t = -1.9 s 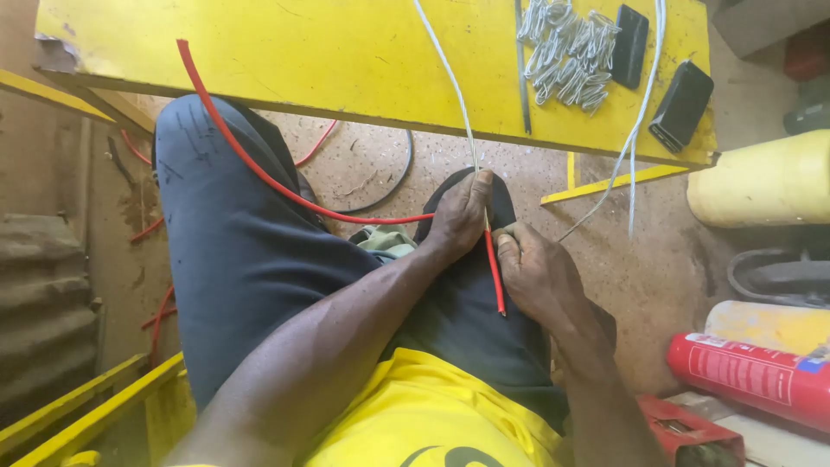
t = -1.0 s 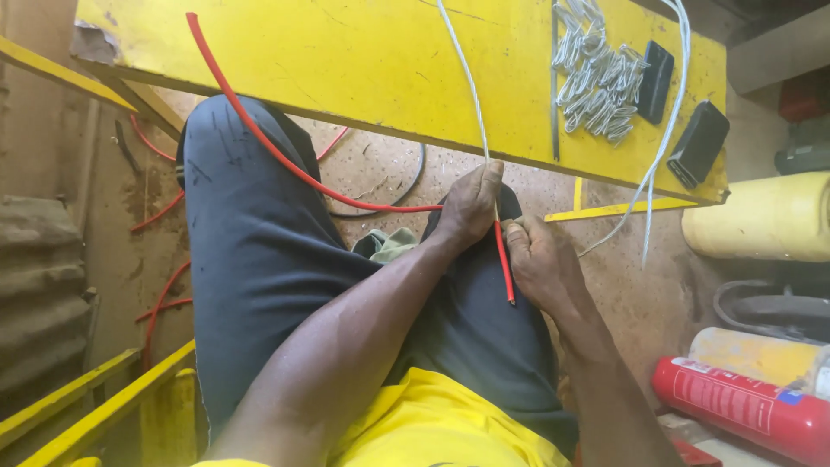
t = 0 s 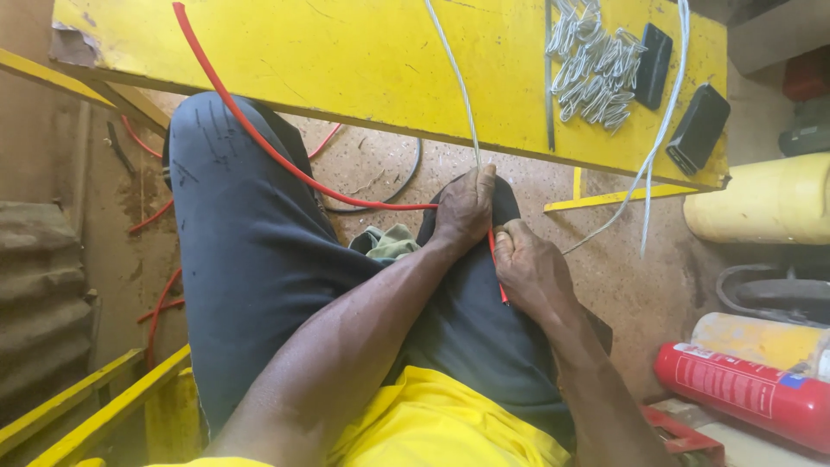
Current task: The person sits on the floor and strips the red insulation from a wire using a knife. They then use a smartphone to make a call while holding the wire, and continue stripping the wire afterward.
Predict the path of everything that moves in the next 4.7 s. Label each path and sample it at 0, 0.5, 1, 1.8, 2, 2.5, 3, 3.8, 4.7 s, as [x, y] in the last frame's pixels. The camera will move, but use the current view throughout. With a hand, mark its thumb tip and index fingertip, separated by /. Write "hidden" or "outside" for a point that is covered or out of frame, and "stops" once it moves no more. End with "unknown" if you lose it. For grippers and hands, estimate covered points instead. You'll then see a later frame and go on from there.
red wire insulation sleeve: [340, 197] [338, 197] [337, 199] [340, 199] [341, 199] [343, 198] [361, 218] [336, 243] [331, 413]
bare silver wire core: [468, 104] [467, 114] [464, 114] [472, 102] [475, 106] [487, 116] [578, 178] [597, 166] hidden
left hand: [490, 166]/[489, 188] [490, 167]/[488, 191] [491, 168]/[488, 194] [492, 174]/[490, 194] [494, 174]/[490, 196] [495, 173]/[494, 195] [525, 228]/[513, 242] [497, 239]/[473, 242] [532, 407]/[525, 393]
right hand: [504, 237]/[499, 241] [505, 254]/[501, 257] [508, 273]/[507, 279] [511, 298]/[512, 306] [511, 300]/[514, 310] [515, 312]/[513, 318] [541, 221]/[543, 216] [465, 84]/[462, 87] outside

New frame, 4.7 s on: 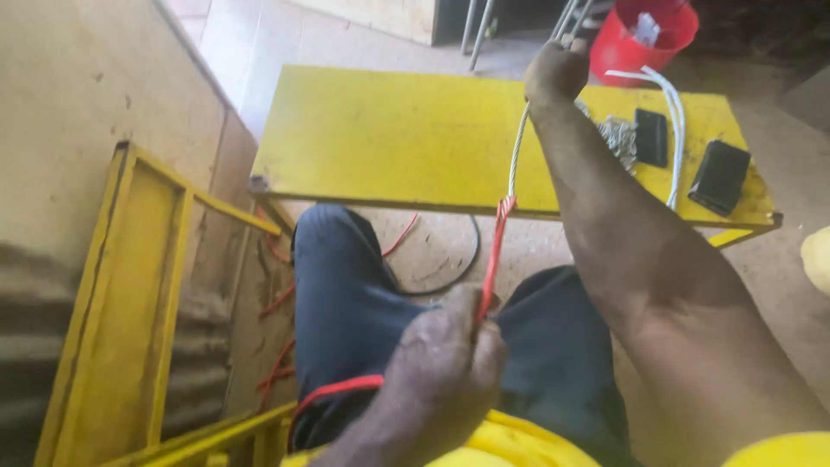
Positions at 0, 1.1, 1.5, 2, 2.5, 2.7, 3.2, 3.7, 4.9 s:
red wire insulation sleeve: [370, 381] [252, 241] [235, 242] [222, 240] [162, 273] [294, 360] [294, 360] hidden hidden
bare silver wire core: [524, 123] [737, 204] [706, 154] [690, 168] stops
red insulated wire: [279, 301] [279, 301] [279, 301] [279, 301] [279, 301] [279, 301] [279, 301] [279, 301] [197, 211]
small knife blade: hidden [738, 228] hidden hidden hidden [503, 198] [412, 155] [396, 163] hidden
left hand: [489, 330]/[486, 325] [257, 254]/[281, 252] [264, 244]/[281, 244] [235, 238]/[245, 236] [176, 267]/[113, 259] [250, 293]/[223, 283] [301, 301]/[292, 292] [308, 277]/[291, 275] [194, 212]/[235, 221]
right hand: [563, 46]/[562, 37] [723, 223]/[723, 242] [686, 165]/[689, 170] unknown

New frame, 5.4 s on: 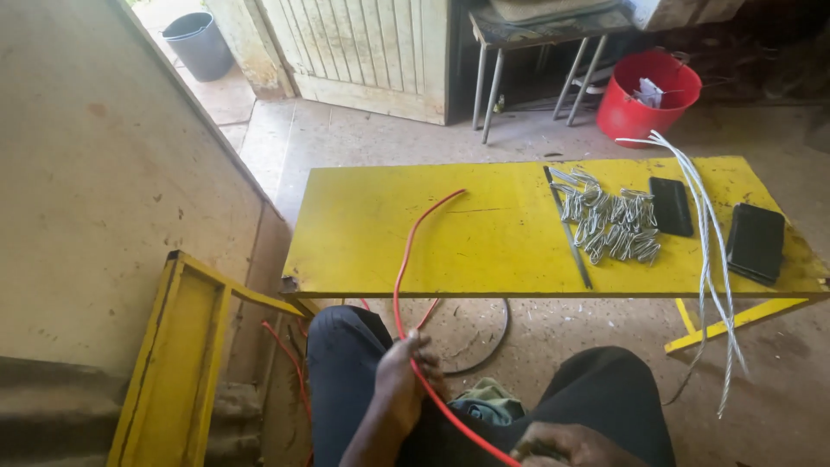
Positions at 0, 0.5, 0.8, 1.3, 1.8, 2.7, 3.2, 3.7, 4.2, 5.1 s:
red insulated wire: [403, 340] [429, 354] [419, 305] [411, 383] [428, 404] [473, 295] [489, 290] [497, 287] stops
small knife blade: hidden hidden hidden hidden hidden [550, 394] [540, 364] [504, 267] [496, 260] [496, 261]
left hand: [411, 331]/[429, 340] [408, 278]/[413, 311] [362, 245]/[386, 256] [346, 246]/[360, 263] [307, 243]/[323, 267] [471, 292]/[496, 313] [484, 298]/[505, 312] [489, 294]/[508, 300] stops
right hand: [521, 463]/[517, 462] outside [552, 448]/[538, 454] outside [632, 464]/[623, 460] [548, 379]/[536, 386] [544, 365]/[533, 366] [506, 264]/[506, 272] [496, 258]/[499, 265] [492, 261]/[501, 270]

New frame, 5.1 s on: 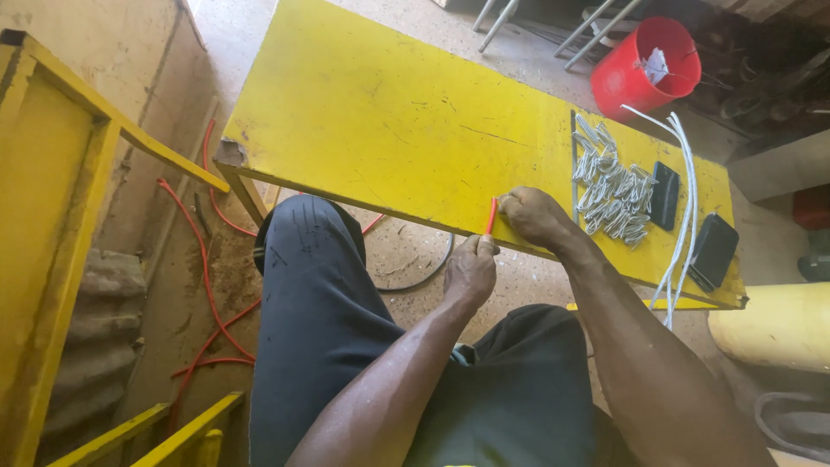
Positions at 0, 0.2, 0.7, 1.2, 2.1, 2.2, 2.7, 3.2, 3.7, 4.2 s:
red insulated wire: [490, 228] [491, 228] [489, 227] [490, 229] [488, 228] [488, 228] [488, 228] [487, 239] [483, 245] [483, 246]
left hand: [488, 238]/[502, 253] [487, 237]/[502, 252] [485, 237]/[501, 251] [486, 237]/[502, 251] [488, 237]/[504, 250] [488, 238]/[503, 252] [489, 239]/[502, 254] [480, 253]/[491, 271] stops
right hand: [498, 205]/[498, 215] [497, 204]/[499, 214] [493, 210]/[493, 220] [495, 217]/[494, 223] [495, 222]/[488, 231] [496, 222]/[489, 232] [490, 229]/[488, 235] [492, 224]/[490, 232] [490, 221]/[490, 228] [486, 228]/[484, 236]

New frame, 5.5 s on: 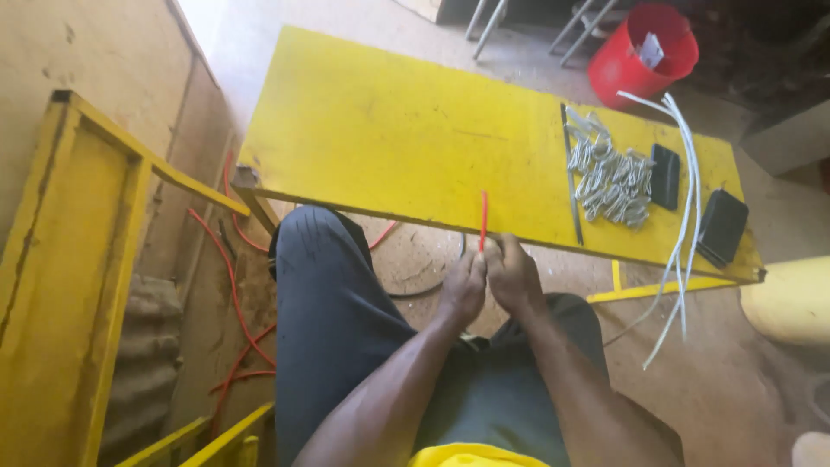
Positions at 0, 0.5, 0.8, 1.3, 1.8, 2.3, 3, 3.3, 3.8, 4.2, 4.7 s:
red insulated wire: [482, 243] [505, 302] [476, 326] [485, 308] [498, 288] [505, 290] [511, 298] [515, 301] [522, 323] [524, 333] [524, 340]
small knife blade: [494, 243] [525, 297] [497, 305] [498, 309] [533, 295] [542, 287] [552, 286] [535, 296] [561, 334] stops
left hand: [483, 251]/[491, 264] [497, 288]/[507, 279] [513, 276]/[506, 272] [506, 275]/[506, 277] [497, 299]/[499, 308] [497, 293]/[501, 310] [505, 302]/[507, 314] [511, 307]/[514, 307] [517, 325]/[520, 318] [520, 333]/[524, 326] [519, 336]/[523, 337]
right hand: [490, 237]/[494, 238] [503, 289]/[504, 296] [475, 304]/[485, 312] [474, 311]/[486, 315] [514, 292]/[512, 302] [547, 293]/[527, 294] [557, 293]/[536, 295] [542, 302]/[523, 302] [571, 336]/[551, 348] [572, 331]/[558, 350] [569, 335]/[559, 353]

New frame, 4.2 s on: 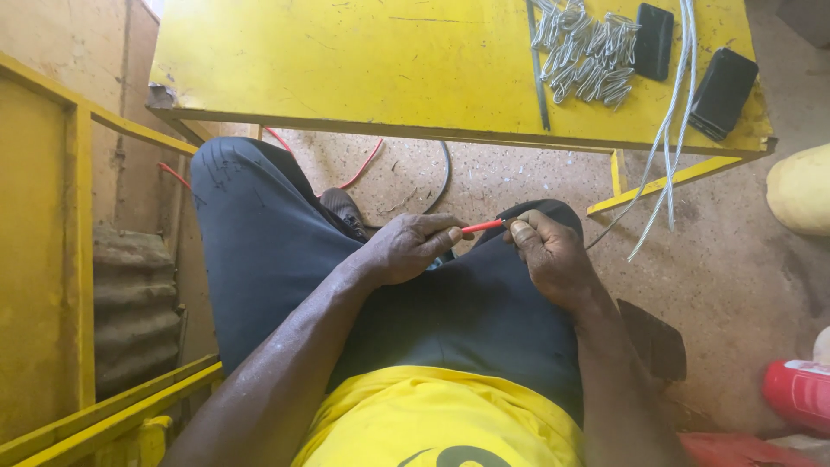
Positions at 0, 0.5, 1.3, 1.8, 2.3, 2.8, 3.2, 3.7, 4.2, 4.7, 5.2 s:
red insulated wire: [469, 230] [470, 237] [472, 241] [471, 242] [472, 243] [473, 246] [472, 244] [472, 245] [470, 257] [469, 254] [467, 261]
small knife blade: [510, 227] [510, 231] [511, 240] [509, 240] [507, 241] [509, 245] [510, 244] [509, 245] [503, 256] stops
left hand: [461, 228]/[472, 224] [460, 232]/[472, 236] [460, 238]/[477, 233] [460, 237]/[474, 238] [461, 238]/[474, 240] [460, 246]/[479, 236] [460, 244]/[479, 233] [460, 245]/[477, 242] [461, 253]/[466, 262] [459, 255]/[470, 258] [460, 256]/[463, 269]
right hand: [521, 221]/[509, 245] [515, 224]/[509, 247] [517, 230]/[509, 256] [516, 231]/[509, 254] [516, 231]/[506, 251] [519, 236]/[506, 249] [521, 235]/[506, 251] [519, 236]/[506, 252] [506, 253]/[505, 269] [509, 251]/[495, 273] [500, 255]/[514, 279]

